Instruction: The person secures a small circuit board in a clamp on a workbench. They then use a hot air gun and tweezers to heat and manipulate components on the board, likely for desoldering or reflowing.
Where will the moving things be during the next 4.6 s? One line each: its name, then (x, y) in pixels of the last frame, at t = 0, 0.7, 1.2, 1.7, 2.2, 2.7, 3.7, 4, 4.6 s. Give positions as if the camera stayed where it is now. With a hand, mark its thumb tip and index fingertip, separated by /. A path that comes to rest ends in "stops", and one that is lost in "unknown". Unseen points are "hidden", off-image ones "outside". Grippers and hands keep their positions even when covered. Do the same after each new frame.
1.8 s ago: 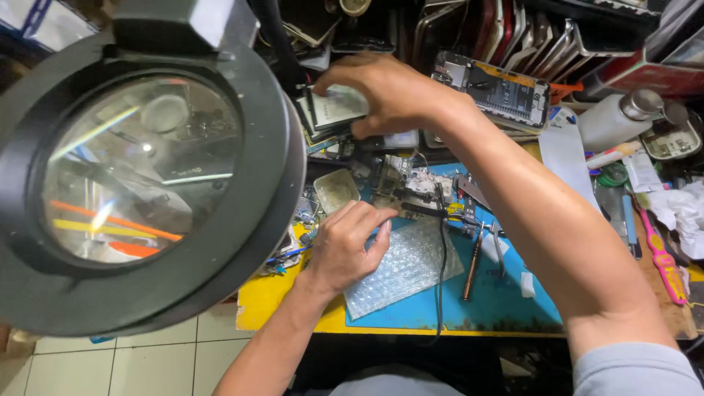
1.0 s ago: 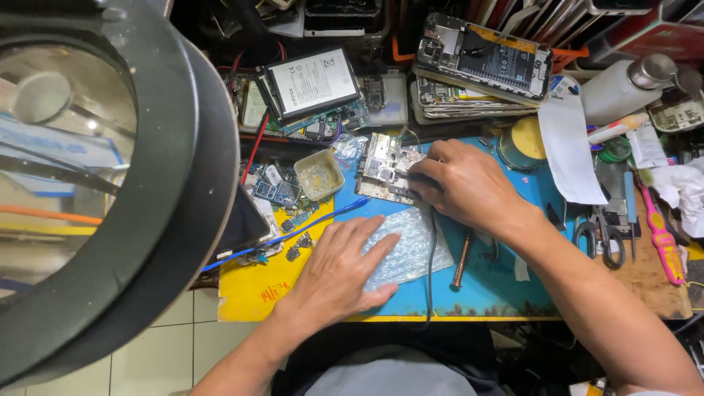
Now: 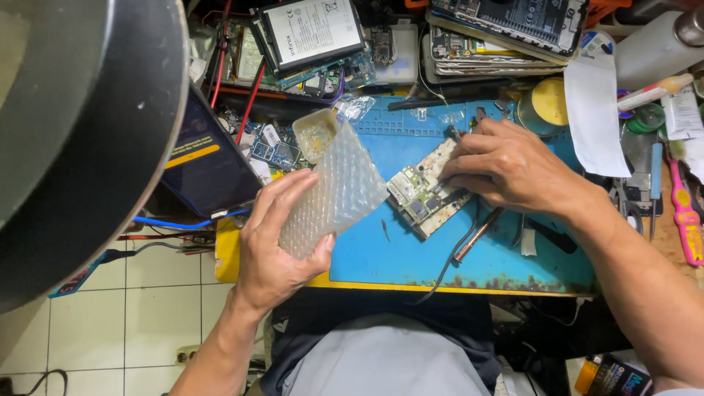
bubble wrap pouch: (333, 192) (413, 147) (682, 210) outside stops
worn metal board clamp: (433, 191) (434, 205) (434, 205) (428, 201) (428, 198) (426, 196) (425, 198) (426, 203) (429, 206)
small green circuit board: (412, 192) (421, 216) (417, 216) (414, 216) (408, 206) (404, 206) (409, 217) (411, 223) (422, 232)
copper-coloured screwdriver: (475, 236) (524, 224) (559, 217) stops
black ribbon flex cable: hidden (490, 155) (490, 155) (490, 155) (554, 182) (552, 7) (521, 15) stops
black clip with cable: (455, 187) (455, 187) (455, 187) (455, 187) (455, 187) (455, 187) (455, 187) (459, 186) (503, 196)
left hand: (327, 236)/(313, 178) (396, 190)/(402, 133) (500, 253)/(512, 181) (437, 185)/(418, 174) (425, 208)/(416, 186) (400, 227)/(409, 190) (413, 197)/(407, 193) (411, 203)/(405, 201) (414, 215)/(409, 211)
right hand: (449, 188)/(443, 179) (470, 259)/(483, 242) outside (524, 225)/(531, 204) (545, 173)/(535, 162) outside (494, 201)/(503, 181) (492, 190)/(494, 178) (539, 177)/(537, 164)

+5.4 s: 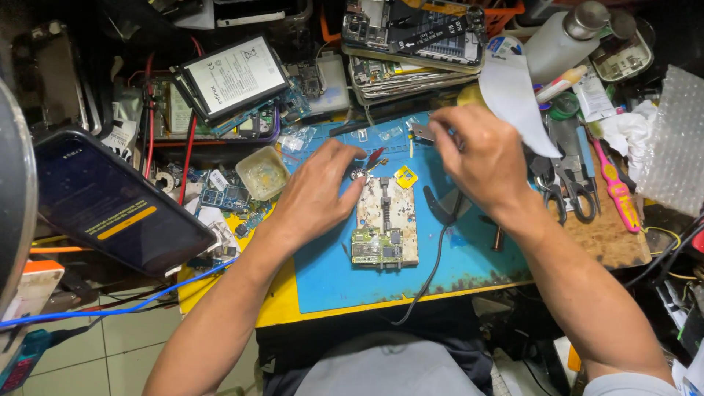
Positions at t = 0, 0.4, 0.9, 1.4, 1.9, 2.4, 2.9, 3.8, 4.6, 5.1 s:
small yellow module with wires: (405, 178) (405, 178) (403, 157) (401, 137) stops
small oval speaker: (359, 173) (360, 175) hidden hidden hidden hidden (333, 163) stops
left hand: (361, 179)/(365, 156) (366, 187)/(365, 170) (343, 170)/(339, 154) (353, 174)/(346, 174) (356, 173)/(346, 172) (369, 194)/(361, 190) (360, 267)/(356, 234) (384, 245)/(368, 241) (377, 246)/(366, 241) (376, 245)/(369, 247)
right hand: (433, 125)/(431, 120) (437, 128)/(416, 101) (410, 156)/(411, 148) (416, 130)/(414, 109) (414, 146)/(410, 141) (404, 248)/(399, 237) (386, 245)/(380, 243) (435, 253)/(433, 246) (431, 249)/(425, 248) (427, 251)/(423, 248)

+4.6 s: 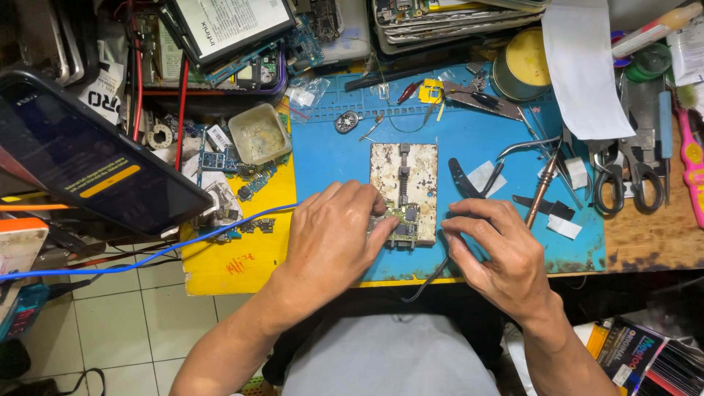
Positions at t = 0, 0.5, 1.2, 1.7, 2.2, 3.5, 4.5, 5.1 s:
worn metal board clamp: (404, 192) (404, 192) (401, 188) (399, 186) (396, 179) (393, 189) stops
small green circuit board: (398, 223) (398, 223) (390, 222) (382, 222) (381, 221) (393, 225) stops
left hand: (389, 219)/(377, 213) (387, 219)/(379, 221) (371, 235)/(363, 235) (350, 161)/(345, 166) (330, 145)/(339, 144) (343, 155)/(332, 153) (328, 137)/(322, 136) (336, 142)/(334, 141)
right hand: (450, 228)/(443, 227) (445, 231)/(441, 227) (407, 246)/(423, 238) (391, 229)/(390, 227) (381, 226)/(396, 225) (391, 213)/(388, 200) (358, 164)/(372, 161) (395, 162)/(393, 153)

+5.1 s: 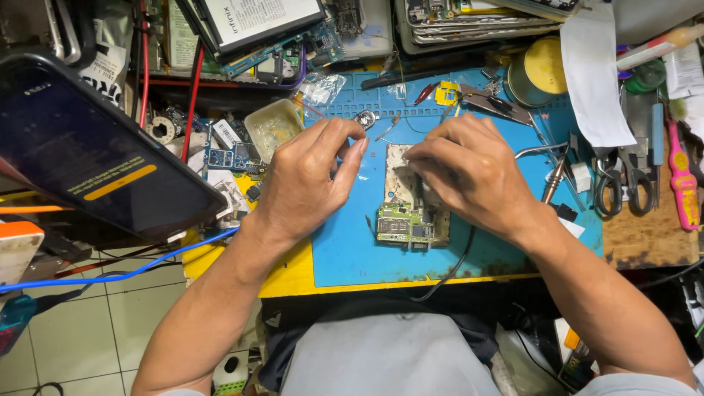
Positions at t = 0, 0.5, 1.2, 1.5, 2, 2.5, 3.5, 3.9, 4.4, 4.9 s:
left hand: (362, 143)/(360, 141) (400, 265)/(395, 197) (409, 250)/(388, 206) (410, 249)/(388, 208) (410, 250)/(390, 207) (418, 256)/(392, 204) (420, 241)/(394, 201) (420, 239)/(396, 204) (426, 253)/(413, 222) (427, 255)/(424, 232)
right hand: (415, 164)/(414, 155) (491, 229)/(484, 214) (431, 222)/(435, 208) (430, 222)/(436, 208) (445, 216)/(452, 218) (441, 237)/(443, 233) (443, 245)/(439, 231) stops

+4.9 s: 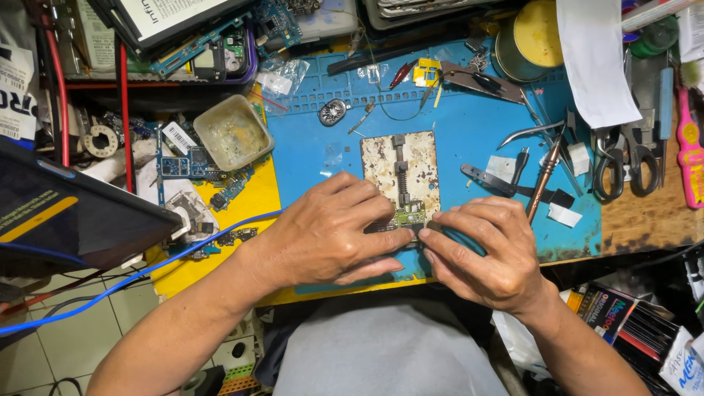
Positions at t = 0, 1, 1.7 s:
left hand: (407, 262)/(404, 235) (404, 259)/(390, 230) (405, 261)/(401, 228)

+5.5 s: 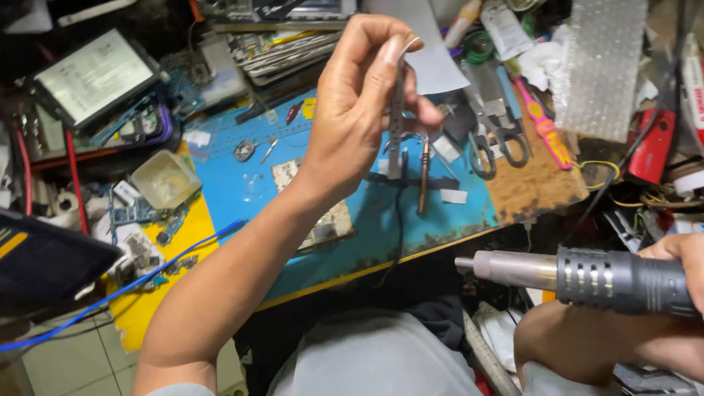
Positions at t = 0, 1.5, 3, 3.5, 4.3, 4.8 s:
metal tweezers: (396, 121) (290, 232) (308, 244) (309, 244) (296, 244) (297, 244)
black hot air gun: hidden (441, 152) (436, 164) (433, 164) (334, 170) (352, 168)
left hand: (400, 49)/(411, 54) (290, 239)/(298, 206) (306, 247)/(301, 237) (305, 245)/(301, 237) (290, 248)/(286, 238) (291, 248)/(288, 240)

